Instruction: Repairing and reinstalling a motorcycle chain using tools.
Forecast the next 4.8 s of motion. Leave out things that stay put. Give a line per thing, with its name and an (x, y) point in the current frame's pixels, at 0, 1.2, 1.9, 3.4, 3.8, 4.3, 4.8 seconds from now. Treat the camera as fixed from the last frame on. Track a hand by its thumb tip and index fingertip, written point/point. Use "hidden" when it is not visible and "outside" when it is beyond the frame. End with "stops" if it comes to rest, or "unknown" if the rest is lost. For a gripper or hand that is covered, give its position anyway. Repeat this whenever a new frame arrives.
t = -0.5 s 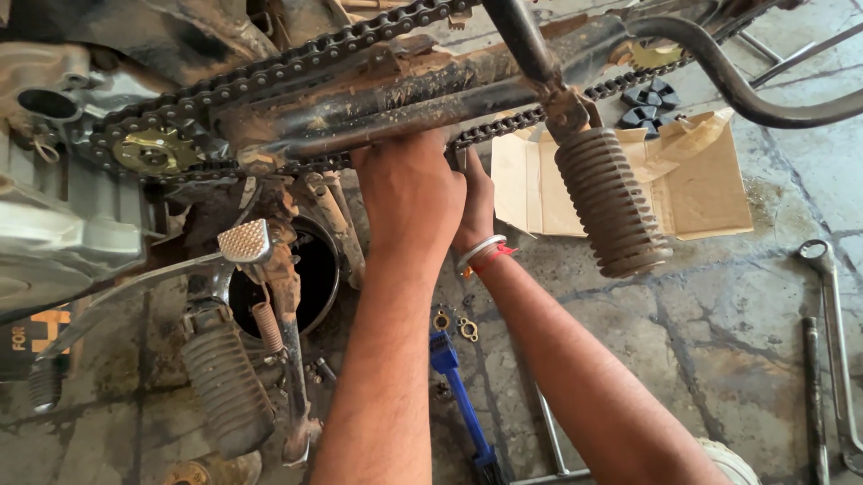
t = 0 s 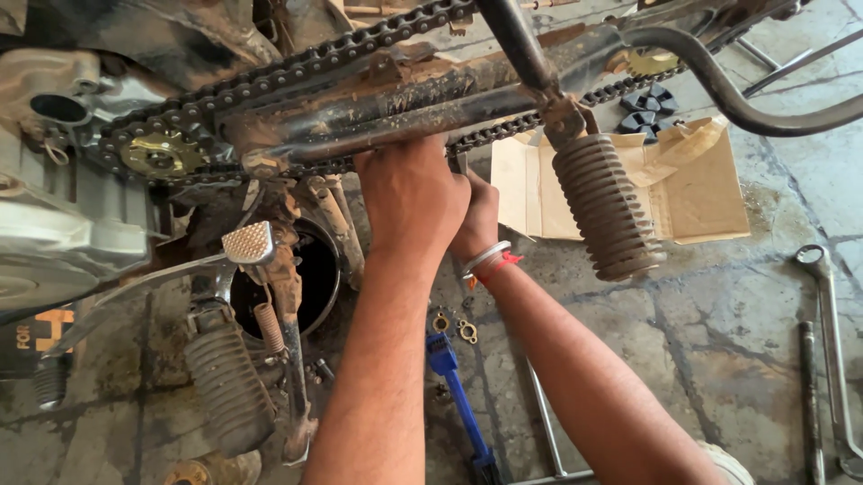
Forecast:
metal pliers with reddish handles: (460, 168) (465, 214) (472, 195) (461, 168) (462, 168) (478, 226) (457, 268)
left hand: (447, 168)/(444, 128) (458, 137)/(449, 117) (455, 137)/(444, 123) (443, 156)/(445, 127) (443, 152)/(448, 126) (443, 174)/(442, 124) (452, 150)/(441, 138)
right hand: (428, 193)/(438, 184) (440, 227)/(452, 180) (446, 219)/(465, 162) (475, 156)/(462, 176) (442, 168)/(438, 155) (439, 220)/(448, 216) (441, 257)/(446, 255)

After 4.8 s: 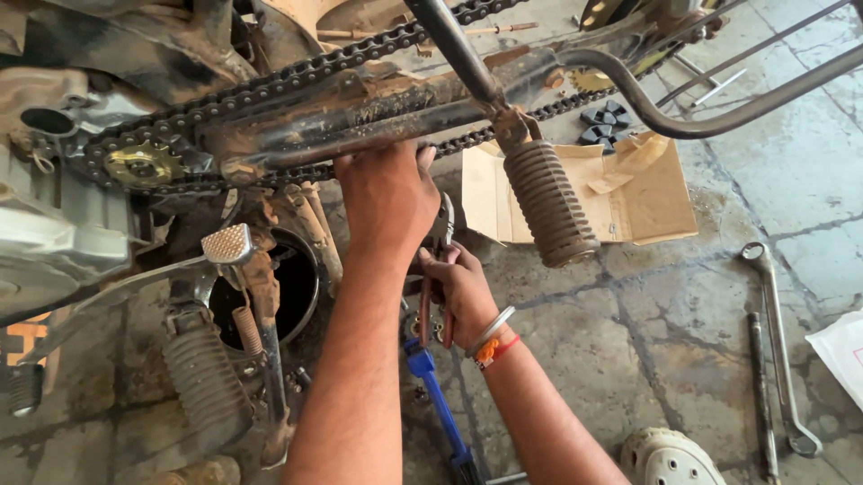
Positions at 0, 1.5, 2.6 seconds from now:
metal pliers with reddish handles: (438, 263) (460, 190) (450, 189)
left hand: (428, 153)/(417, 143) (424, 172)/(422, 154) (428, 169)/(423, 156)
right hand: (423, 253)/(428, 251) (453, 209)/(462, 187) (440, 208)/(459, 190)

